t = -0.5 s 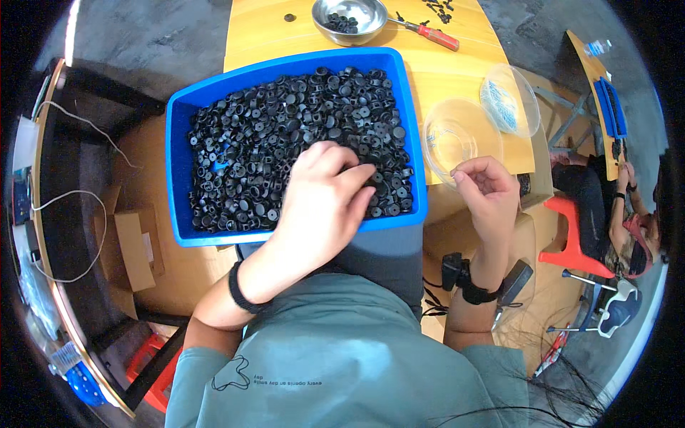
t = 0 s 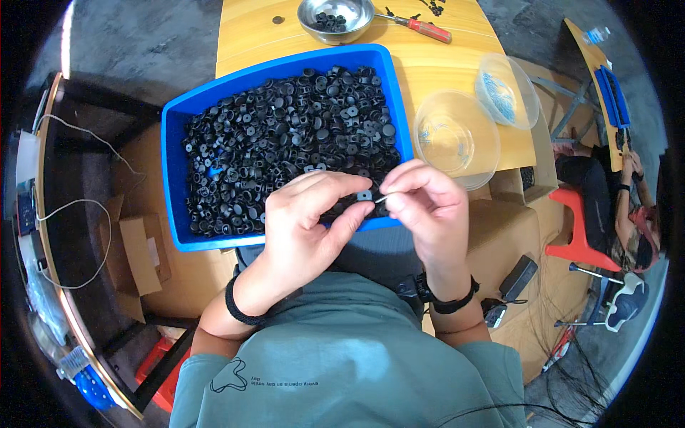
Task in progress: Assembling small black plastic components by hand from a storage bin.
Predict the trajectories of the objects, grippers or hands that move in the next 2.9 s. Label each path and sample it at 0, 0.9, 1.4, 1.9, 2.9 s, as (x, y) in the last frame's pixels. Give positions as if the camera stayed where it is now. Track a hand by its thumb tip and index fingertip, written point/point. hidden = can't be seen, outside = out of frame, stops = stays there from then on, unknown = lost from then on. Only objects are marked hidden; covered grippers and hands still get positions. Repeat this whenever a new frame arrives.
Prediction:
small black plastic block with hole: (364, 196) (345, 216) (324, 210) (341, 231) (340, 225)
small metal pin: (381, 199) (350, 215) (333, 210) hidden hidden
left hand: (367, 206)/(363, 185) (343, 229)/(345, 207) (321, 226)/(320, 197) (340, 247)/(331, 227) (338, 238)/(331, 225)
right hand: (389, 200)/(393, 192) (392, 204)/(401, 187) (382, 191)/(384, 172) (356, 240)/(358, 215) (350, 237)/(349, 213)

